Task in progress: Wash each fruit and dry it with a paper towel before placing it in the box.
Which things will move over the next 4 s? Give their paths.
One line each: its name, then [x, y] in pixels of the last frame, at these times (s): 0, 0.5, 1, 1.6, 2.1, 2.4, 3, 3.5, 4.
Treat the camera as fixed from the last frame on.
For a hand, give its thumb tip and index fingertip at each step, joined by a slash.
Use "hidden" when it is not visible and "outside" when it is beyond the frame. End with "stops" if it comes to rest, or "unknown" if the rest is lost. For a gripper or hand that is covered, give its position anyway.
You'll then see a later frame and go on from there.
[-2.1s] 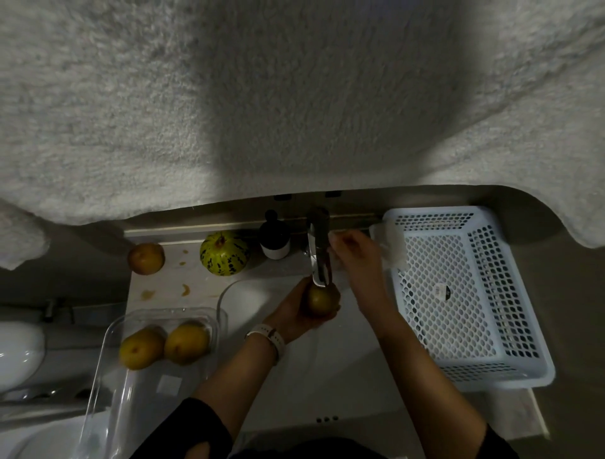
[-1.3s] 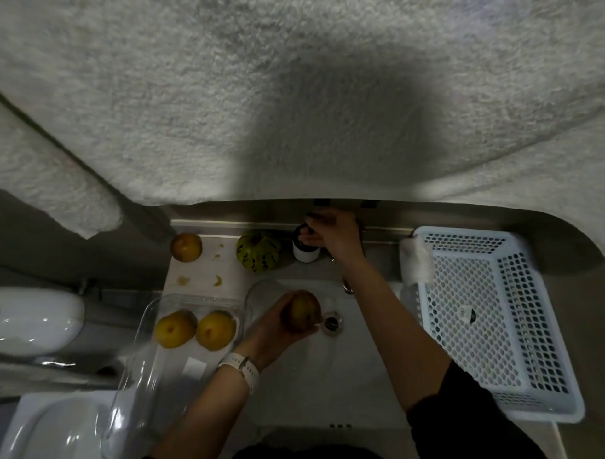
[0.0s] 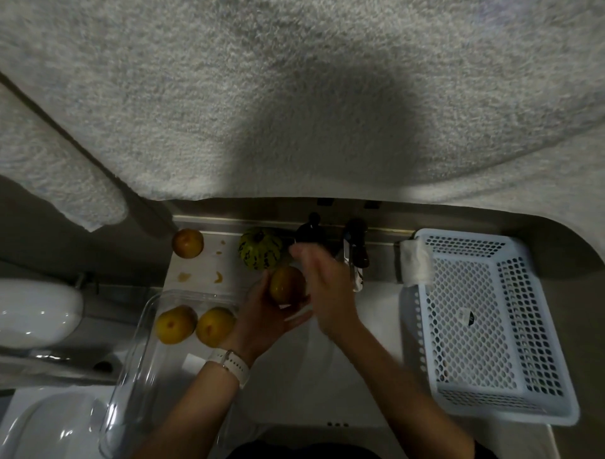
yellow-brown pear: [286, 285] [299, 310] [308, 316] [307, 302] [321, 326] [312, 314] [313, 308] [304, 304] [309, 313]
left hand: [271, 272]/[296, 275] [288, 279]/[306, 284] [302, 288]/[313, 292] [296, 286]/[306, 297] [324, 300]/[321, 296] [309, 282]/[310, 297] [308, 282]/[301, 289] [293, 287]/[306, 291] [299, 288]/[310, 288]
right hand: [304, 252]/[291, 250] [294, 279]/[286, 280] [308, 284]/[298, 293] [320, 287]/[308, 282] [308, 293]/[299, 302] [317, 290]/[304, 292] [325, 290]/[309, 294] [312, 294]/[308, 291] [308, 282]/[293, 288]

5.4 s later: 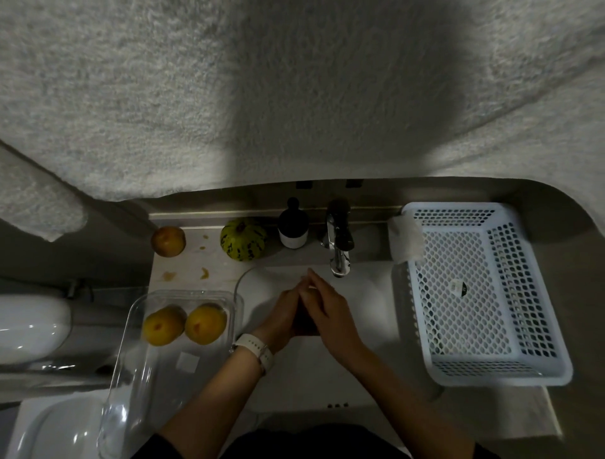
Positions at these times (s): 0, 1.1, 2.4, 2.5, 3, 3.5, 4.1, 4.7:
yellow-brown pear: [303, 317] [340, 292] [336, 298] [336, 298] [322, 297] [331, 295] stops
left hand: [306, 276]/[326, 291] [343, 281]/[353, 284] [345, 274]/[352, 286] [344, 269]/[350, 280] [314, 272]/[327, 289] [333, 273]/[343, 284] [332, 276]/[338, 286] [332, 273]/[336, 286]
right hand: [304, 291]/[304, 271] [371, 249]/[356, 256] [344, 276]/[346, 265] [345, 275]/[340, 271] [316, 271]/[318, 280] [331, 271]/[330, 276] [331, 272]/[327, 280] [335, 276]/[330, 275]

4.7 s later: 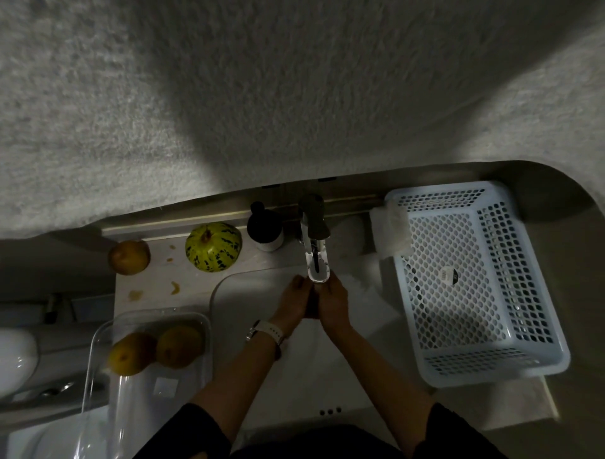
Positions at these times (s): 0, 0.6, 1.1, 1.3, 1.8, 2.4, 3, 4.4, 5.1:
yellow-brown pear: [313, 301] [307, 294] [324, 300] [325, 303] [300, 298] [322, 307] [309, 317] [311, 338] [302, 333]
white paper towel: [390, 231] [390, 231] [390, 231] [390, 231] [390, 231] [390, 231] [390, 231] [323, 337] [307, 341]
chrome faucet lever: [315, 218] [315, 218] [315, 218] [315, 218] [315, 218] [314, 221] [316, 230] stops
left hand: [313, 275]/[319, 287] [302, 273]/[319, 288] [325, 278]/[334, 288] [327, 275]/[337, 288] [297, 271]/[299, 283] [327, 280]/[332, 295] [305, 297]/[318, 306] [310, 311]/[331, 309] [312, 314]/[313, 307]
right hand: [317, 278]/[311, 277] [302, 270]/[301, 271] [325, 283]/[319, 273] [329, 279]/[318, 274] [303, 277]/[299, 273] [334, 271]/[322, 236] [397, 254]/[393, 211] [321, 306]/[330, 290] [313, 306]/[300, 300]

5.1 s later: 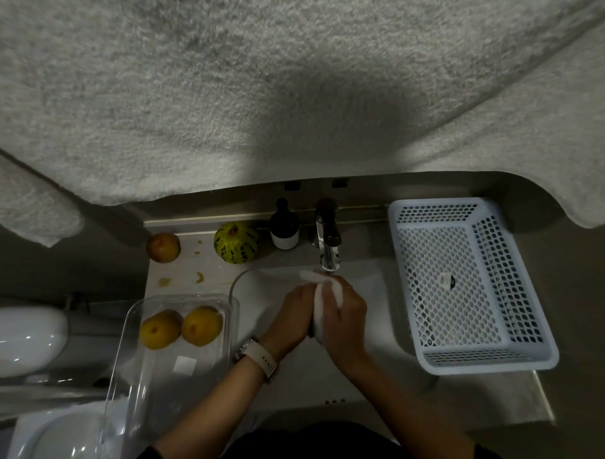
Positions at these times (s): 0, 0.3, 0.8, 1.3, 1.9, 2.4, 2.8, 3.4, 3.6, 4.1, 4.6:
yellow-brown pear: [315, 310] [321, 305] [323, 321] [326, 306] [319, 312] [318, 295] [298, 302] [337, 304] [332, 304] [305, 296] [200, 325]
white paper towel: [322, 301] [330, 301] [338, 324] [343, 319] [334, 322] [333, 319] [360, 278] [393, 226] [388, 227] [389, 232] [396, 237]
left hand: [323, 297]/[323, 294] [327, 292]/[322, 291] [332, 298]/[326, 302] [342, 318]/[332, 284] [312, 285]/[322, 282] [320, 304]/[314, 276] [293, 295]/[293, 289] [335, 298]/[331, 293] [331, 297]/[327, 292] [302, 293]/[297, 285] [220, 336]/[192, 307]
right hand: [326, 281]/[315, 278] [332, 280]/[316, 284] [324, 295]/[311, 299] [334, 300]/[324, 292] [328, 289]/[312, 288] [348, 283]/[322, 290] unknown

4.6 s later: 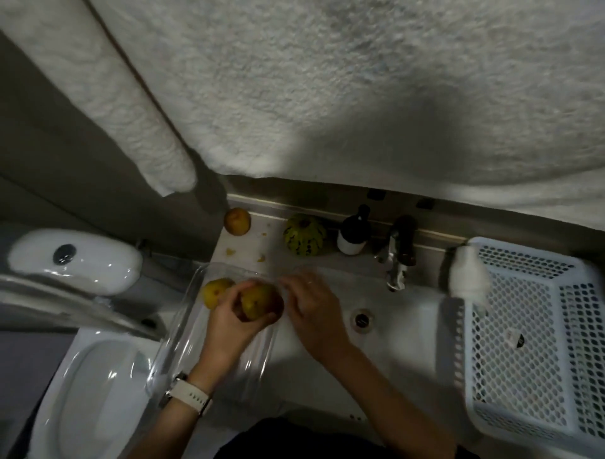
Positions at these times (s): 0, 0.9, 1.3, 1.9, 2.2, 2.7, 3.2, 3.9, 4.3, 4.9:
yellow-brown pear: [260, 302] [248, 334] stops
small reddish-brown pear: [237, 221] [237, 221] [237, 221] [237, 221] [237, 221] [237, 221] [239, 219] [328, 295] [376, 304] [385, 303]
left hand: [275, 318]/[258, 284] [227, 329]/[239, 329] [225, 332]/[232, 332] [230, 326]/[233, 336] [226, 320]/[233, 331] [248, 249]/[239, 232] [249, 232]/[236, 206] [332, 292]/[329, 283] [380, 293]/[392, 298] [385, 286]/[404, 297]
right hand: [291, 294]/[281, 279] [244, 349]/[252, 312] [242, 375]/[251, 333] [250, 354]/[255, 327] [250, 347]/[257, 324] [301, 291]/[297, 290] [304, 268]/[300, 266] [375, 264]/[384, 252] [406, 265]/[407, 252] [408, 250]/[416, 236]

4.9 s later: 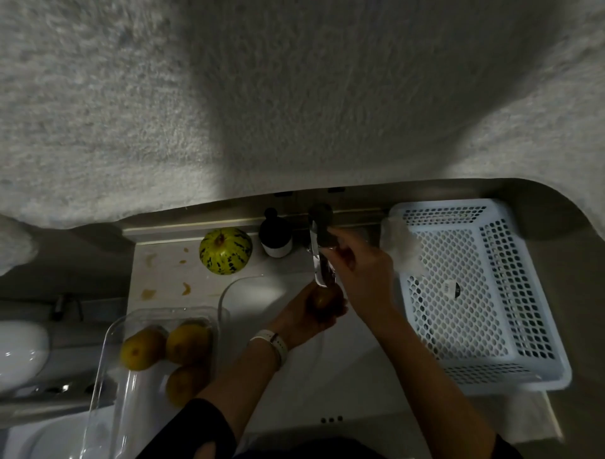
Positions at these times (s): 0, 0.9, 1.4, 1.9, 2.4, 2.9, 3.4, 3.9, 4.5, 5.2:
small reddish-brown pear: [326, 299] [318, 303] [318, 309] [319, 303] [328, 302] [295, 313] [273, 320] [263, 314] [254, 320] [276, 338]
left hand: [322, 282]/[342, 289] [316, 284]/[327, 296] [327, 287]/[334, 298] [322, 279]/[335, 289] [322, 275]/[341, 287] [293, 293]/[307, 297] [271, 304]/[282, 304] [257, 299]/[275, 298] [249, 289]/[272, 283] [275, 306]/[294, 304]
right hand: [325, 248]/[331, 229] [321, 282]/[316, 287] [319, 285]/[317, 288] [319, 281]/[313, 280] [330, 238]/[333, 234] [286, 227]/[289, 212] [271, 221]/[268, 220] [268, 218]/[264, 226] [249, 331]/[254, 286] [273, 318]/[270, 293]

